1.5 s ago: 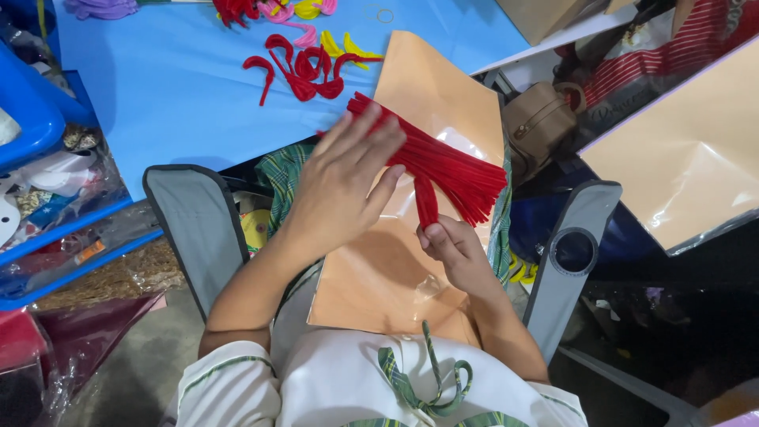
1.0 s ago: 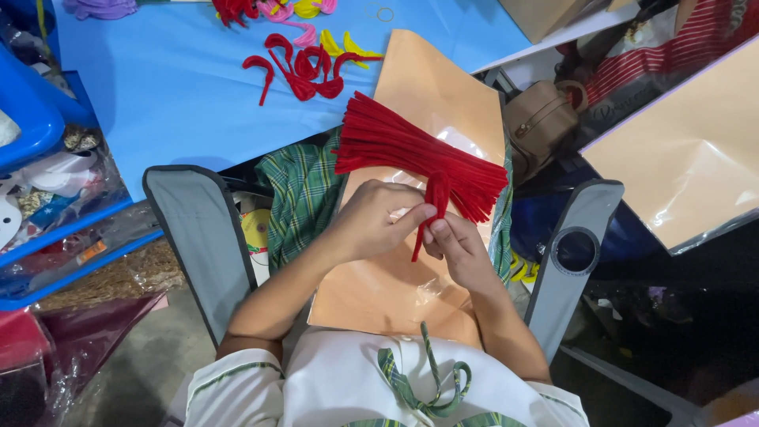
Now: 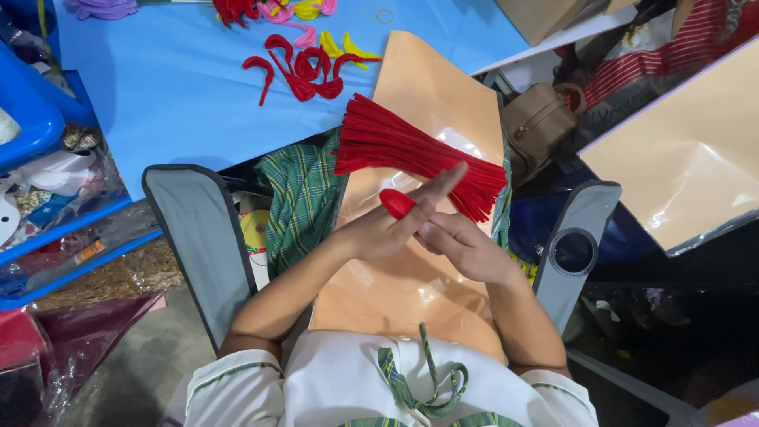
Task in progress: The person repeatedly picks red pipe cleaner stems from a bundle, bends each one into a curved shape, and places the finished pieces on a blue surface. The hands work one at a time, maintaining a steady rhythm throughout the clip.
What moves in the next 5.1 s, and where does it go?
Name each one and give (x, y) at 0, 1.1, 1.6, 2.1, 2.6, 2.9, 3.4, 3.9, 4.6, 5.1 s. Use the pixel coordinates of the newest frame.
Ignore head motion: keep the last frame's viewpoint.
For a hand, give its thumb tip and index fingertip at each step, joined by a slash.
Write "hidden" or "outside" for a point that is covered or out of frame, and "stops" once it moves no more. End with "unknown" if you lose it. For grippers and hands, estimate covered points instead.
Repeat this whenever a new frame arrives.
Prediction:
red pipe cleaner petal: (401, 206) (395, 193) (394, 212) (389, 213) (397, 213) (399, 214) (404, 227) (402, 187) (401, 211) (405, 234)
left hand: (437, 201)/(464, 171) (390, 173)/(427, 149) (407, 218)/(407, 225) (404, 211)/(398, 228) (410, 211)/(405, 231) (407, 213)/(400, 228) (412, 229)/(410, 244) (397, 190)/(400, 191) (409, 206)/(408, 225) (414, 233)/(411, 244)
right hand: (420, 222)/(429, 252) (420, 215)/(427, 200) (412, 212)/(430, 212) (499, 222)/(483, 190) (449, 212)/(443, 199) (451, 206)/(444, 213) (421, 212)/(424, 213) (419, 197)/(425, 202) (425, 210)/(421, 218) (427, 247)/(423, 257)

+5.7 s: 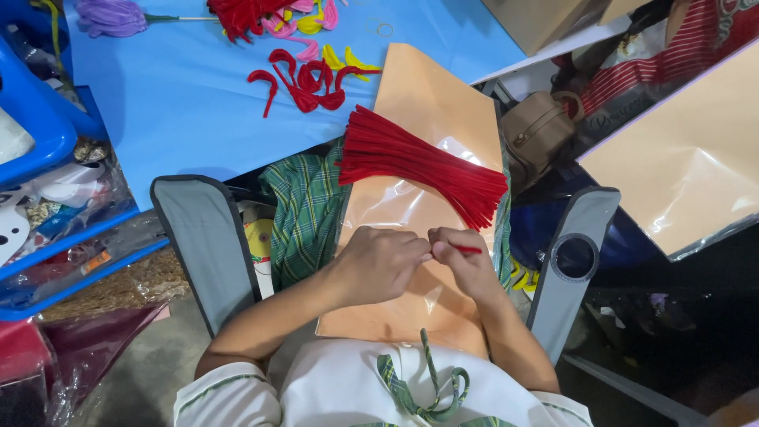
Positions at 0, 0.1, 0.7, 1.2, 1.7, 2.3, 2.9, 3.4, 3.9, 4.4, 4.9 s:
red pipe cleaner petal: (417, 250) (427, 245) (408, 238) (413, 239) (394, 231) (394, 232) (379, 200) (388, 212) (381, 194) stops
left hand: (418, 254)/(418, 260) (412, 249)/(426, 248) (415, 244)/(417, 250) (416, 244)/(417, 241) (393, 229)/(398, 234) (395, 232)/(398, 237) (384, 193)/(384, 198) (390, 212)/(397, 207) (379, 189)/(388, 198) (383, 195)/(395, 193) (386, 186)/(397, 187)
right hand: (430, 242)/(442, 262) (441, 241)/(447, 248) (429, 241)/(427, 235) (421, 239)/(423, 238) (405, 236)/(416, 236) (403, 235)/(405, 235) (401, 222)/(399, 223) (410, 218)/(409, 221) (405, 205)/(404, 197) (408, 206)/(408, 201) (400, 215)/(403, 211)

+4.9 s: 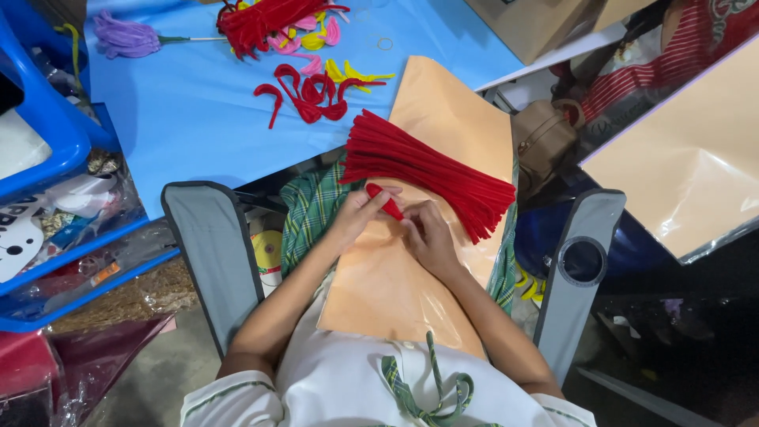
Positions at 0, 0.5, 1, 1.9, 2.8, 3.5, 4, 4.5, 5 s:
red pipe cleaner petal: (385, 202) (405, 225) (403, 237) (409, 250) (415, 239) (418, 247) (423, 241) (433, 240) (426, 223)
left hand: (389, 191)/(399, 192) (425, 231)/(445, 207) (426, 235)/(443, 221) (408, 255)/(399, 268) (408, 240)/(407, 263) (413, 247)/(414, 270) (414, 246)/(412, 257) (425, 247)/(414, 262) (420, 228)/(422, 257)
right hand: (403, 219)/(406, 216) (399, 252)/(409, 265) (397, 256)/(411, 278) (417, 245)/(420, 256) (428, 244)/(428, 222) (432, 253)/(437, 245) (441, 235)/(436, 239) (457, 226)/(448, 233) (430, 220)/(422, 198)

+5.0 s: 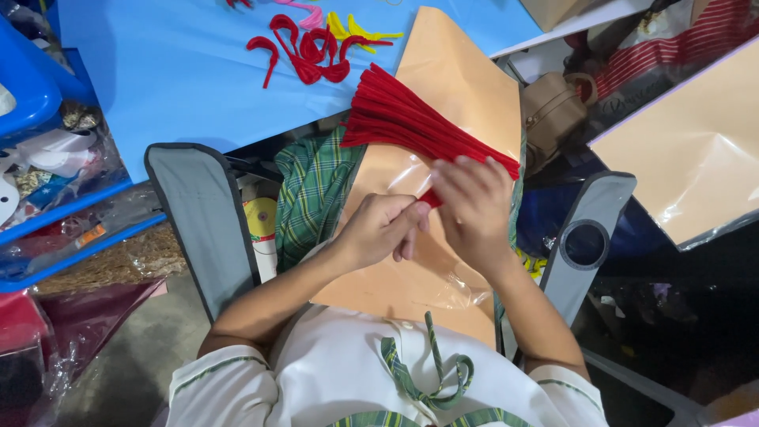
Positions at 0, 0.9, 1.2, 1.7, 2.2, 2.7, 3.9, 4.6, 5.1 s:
red pipe cleaner petal: (432, 199) (441, 216) (431, 216) (439, 228) (435, 223) (452, 218) (435, 207) (437, 203) (429, 203)
left hand: (425, 204)/(425, 235) (437, 225)/(428, 259) (433, 217)/(429, 249) (438, 234)/(431, 267) (428, 233)/(422, 262) (440, 231)/(431, 258) (438, 229)/(428, 245) (434, 227)/(428, 223) (425, 222)/(413, 230)
right hand: (436, 196)/(429, 172) (425, 203)/(421, 179) (427, 204)/(420, 178) (431, 209)/(419, 195) (420, 202)/(417, 184) (438, 198)/(436, 179) (439, 201)/(431, 177) (465, 204)/(452, 199) (428, 220)/(423, 213)

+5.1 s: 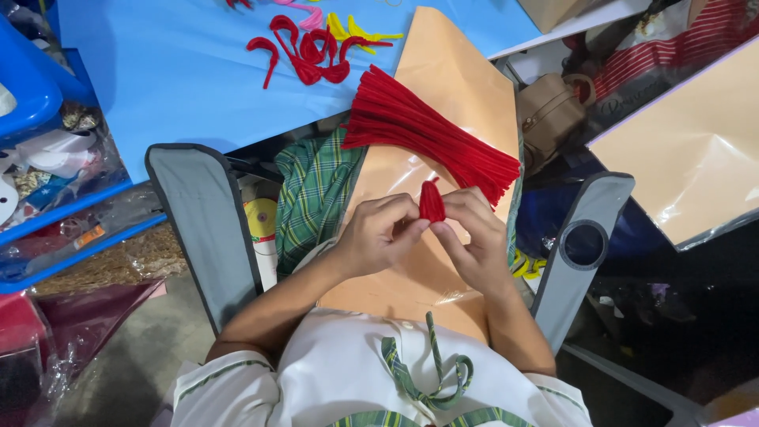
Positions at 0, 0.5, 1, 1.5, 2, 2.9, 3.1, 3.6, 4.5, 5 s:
red pipe cleaner petal: (432, 203) (444, 206) (448, 207) (436, 200) (437, 195) (429, 204) (432, 205) (434, 208) (432, 207) (428, 172)
left hand: (428, 221)/(416, 230) (433, 221)/(419, 231) (437, 223)/(422, 232) (419, 201)/(424, 209) (434, 210)/(431, 206) (430, 216)/(427, 215) (429, 216)/(427, 218) (428, 225)/(428, 220) (426, 223)/(426, 220) (422, 180)/(423, 180)
right hand: (430, 220)/(425, 212) (439, 225)/(441, 216) (438, 226)/(441, 220) (439, 229)/(436, 214) (434, 216)/(429, 214) (437, 215)/(432, 218) (437, 217)/(435, 221) (448, 219)/(434, 220) (447, 222)/(429, 218) (427, 183)/(423, 179)

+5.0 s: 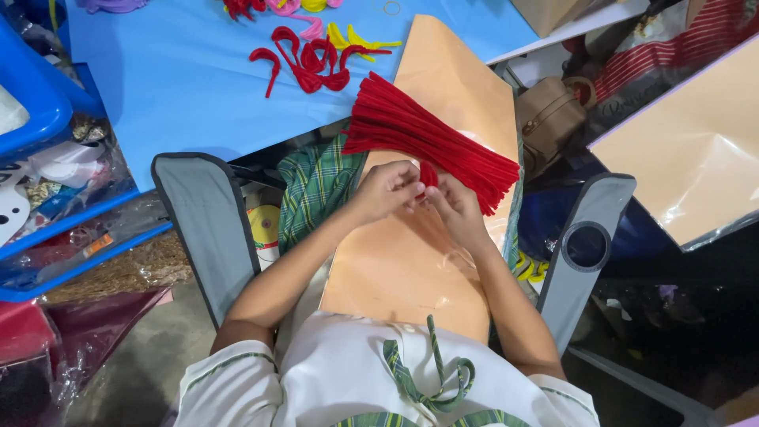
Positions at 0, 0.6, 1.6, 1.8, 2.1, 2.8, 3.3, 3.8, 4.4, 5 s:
red pipe cleaner petal: (427, 177) (425, 181) (425, 178) (419, 173) (428, 183) (421, 184) (432, 220) (427, 229) (427, 233) (429, 258)
left hand: (421, 184)/(421, 184) (423, 192)/(420, 190) (423, 193)/(425, 187) (421, 189)/(408, 201) (428, 198)/(413, 206) (415, 193)/(410, 215) (423, 225)/(415, 248) (417, 227)/(410, 251) (417, 236)/(406, 257) (419, 254)/(402, 273)
right hand: (426, 187)/(422, 184) (434, 184)/(425, 188) (427, 195)/(424, 192) (423, 197)/(424, 189) (437, 190)/(424, 192) (436, 189)/(442, 188) (439, 216)/(437, 218) (438, 225)/(436, 225) (443, 225)/(437, 230) (450, 250)/(428, 246)

